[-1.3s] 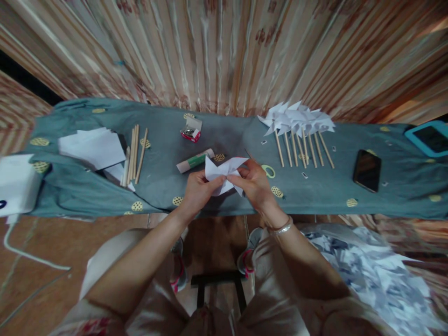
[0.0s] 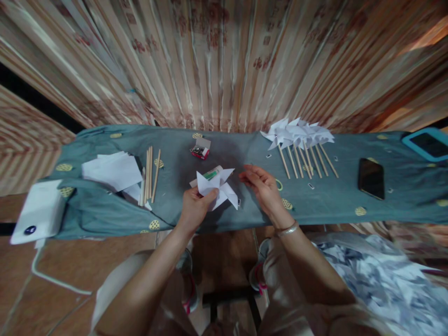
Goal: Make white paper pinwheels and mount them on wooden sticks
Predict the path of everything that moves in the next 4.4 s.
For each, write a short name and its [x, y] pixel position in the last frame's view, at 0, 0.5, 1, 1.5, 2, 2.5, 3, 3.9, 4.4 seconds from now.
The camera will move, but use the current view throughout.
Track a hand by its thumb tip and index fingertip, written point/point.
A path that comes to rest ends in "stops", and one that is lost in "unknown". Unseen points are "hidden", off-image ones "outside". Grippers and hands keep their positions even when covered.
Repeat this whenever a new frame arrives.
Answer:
white paper pinwheel: [218, 187] [203, 187] [175, 173] [175, 170] [177, 171] [178, 172] [179, 171] [200, 180] [212, 181]
left hand: [221, 189]/[217, 188] [206, 189]/[204, 187] [176, 176]/[173, 173] [178, 174]/[174, 171] [180, 175]/[177, 171] [181, 176]/[177, 173] [182, 176]/[178, 172] [201, 182]/[198, 180] [215, 181]/[213, 181]
right hand: [246, 171]/[244, 169] [223, 173]/[221, 173] unknown

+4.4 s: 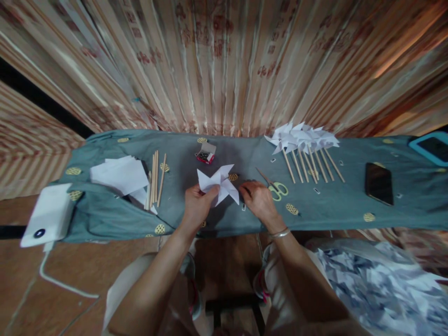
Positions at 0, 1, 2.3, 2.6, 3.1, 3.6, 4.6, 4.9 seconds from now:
white paper pinwheel: [218, 185] [230, 181] [239, 184] [241, 182] [245, 177] [246, 179] [250, 182] [253, 184]
small metal thumbtack: hidden hidden [247, 188] [252, 184] hidden hidden [261, 190] [259, 190]
left hand: [221, 186]/[219, 185] [233, 182]/[231, 182] [242, 187]/[242, 184] [243, 185]/[240, 184] [249, 182]/[245, 180] [254, 184]/[247, 181] [254, 187]/[249, 185] [257, 188]/[254, 188]
right hand: [241, 188]/[239, 190] [244, 192]/[239, 194] [248, 189]/[247, 188] [253, 185]/[252, 185] [258, 195]/[247, 194] [262, 193]/[254, 194] [264, 194]/[261, 195] [262, 194]/[259, 194]

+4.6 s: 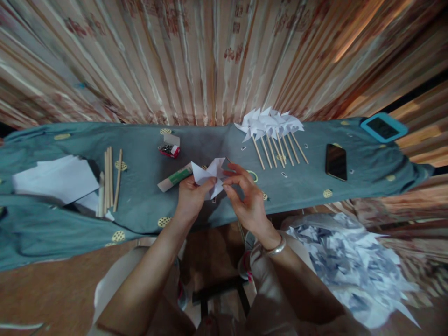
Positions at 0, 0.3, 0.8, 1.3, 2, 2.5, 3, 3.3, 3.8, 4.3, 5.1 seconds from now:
white paper pinwheel: [212, 175] [215, 177] [215, 178] [216, 179] [217, 180] [218, 181] stops
left hand: [217, 180]/[213, 179] [220, 181]/[218, 180] [220, 183]/[218, 183] [220, 183]/[217, 183] [221, 183]/[218, 185] [221, 186]/[219, 186] stops
right hand: [226, 186]/[224, 187] [225, 187]/[222, 187] [225, 186]/[222, 186] [225, 186]/[222, 186] [226, 186]/[224, 186] [224, 186]/[225, 187] [225, 186]/[225, 186] [224, 186]/[225, 186] [223, 186]/[230, 175] [223, 186]/[222, 183] [223, 185]/[225, 186]

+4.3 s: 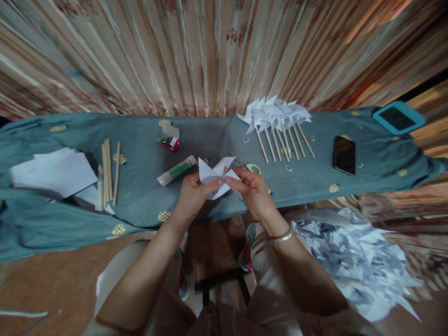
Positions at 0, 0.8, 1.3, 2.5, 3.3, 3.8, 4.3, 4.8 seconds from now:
small metal thumbtack: [223, 177] [225, 176] [225, 175] [224, 173] [224, 174] [222, 177] [218, 178] [214, 180]
left hand: [225, 181]/[219, 180] [224, 180]/[222, 180] [225, 178]/[222, 178] [224, 177]/[222, 176] [225, 176]/[218, 165] [222, 177]/[215, 164] [219, 178]/[213, 165] [215, 180]/[208, 167]
right hand: [224, 179]/[223, 176] [224, 178]/[226, 179] [224, 176]/[228, 181] [223, 176]/[228, 180] [223, 175]/[229, 178] [222, 177]/[225, 181] [219, 178]/[222, 183] [214, 180]/[216, 184]

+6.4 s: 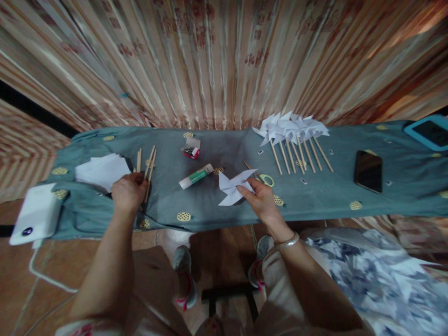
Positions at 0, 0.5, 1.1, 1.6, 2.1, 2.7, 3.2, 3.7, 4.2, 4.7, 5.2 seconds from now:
white paper pinwheel: [235, 187] [253, 178] [256, 177] [240, 195] [242, 200] [245, 203] [245, 203] [245, 203] [247, 189] [239, 189] [231, 196]
wooden stick: [147, 171] [222, 193] [241, 196] [228, 196] [236, 193] [239, 201] [240, 200] [241, 200] [232, 204] [224, 228] [224, 240]
small metal thumbtack: [236, 187] [254, 179] [258, 176] hidden hidden hidden hidden hidden hidden hidden hidden
left hand: [146, 179]/[145, 177] [216, 205]/[216, 204] [232, 217]/[232, 215] [235, 192]/[232, 192] [237, 199]/[234, 201] [235, 207]/[234, 211] [236, 207]/[234, 213] [238, 206]/[232, 215] [234, 201]/[235, 205] [237, 209]/[236, 204] [235, 216]/[234, 213]
right hand: [237, 187]/[239, 190] [254, 181]/[250, 179] [258, 178]/[255, 178] [244, 193]/[243, 191] [253, 198]/[246, 195] [260, 200]/[253, 194] [258, 201]/[253, 194] [258, 201]/[254, 197] [252, 189]/[250, 192] [241, 189]/[241, 191] [233, 197]/[240, 198]

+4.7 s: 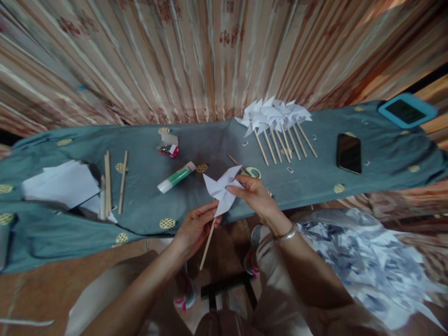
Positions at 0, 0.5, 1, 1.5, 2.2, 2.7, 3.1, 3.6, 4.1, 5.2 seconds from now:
white paper pinwheel: [224, 188] [218, 195] [220, 203] [222, 202] [221, 203] [221, 203] [218, 199] [215, 178] [212, 166] [199, 157]
wooden stick: [210, 234] [213, 243] [220, 249] [231, 246] [235, 242] [235, 242] [229, 240] [222, 219] [221, 202] [213, 195]
small metal thumbtack: hidden hidden hidden hidden hidden hidden hidden [215, 177] [212, 166] [199, 156]
left hand: [223, 211]/[223, 204] [223, 217]/[221, 213] [227, 225]/[226, 225] [238, 231]/[236, 232] [239, 228]/[237, 232] [238, 227]/[237, 231] [233, 225]/[232, 227] [228, 207]/[227, 207] [226, 194]/[226, 194] [216, 185]/[216, 182]
right hand: [225, 188]/[227, 189] [219, 196]/[227, 196] [225, 201]/[227, 200] [227, 201]/[227, 199] [224, 205]/[227, 202] [223, 205]/[228, 201] [216, 202]/[222, 198] [234, 169]/[232, 174] [227, 181]/[229, 185] [211, 212]/[217, 207]

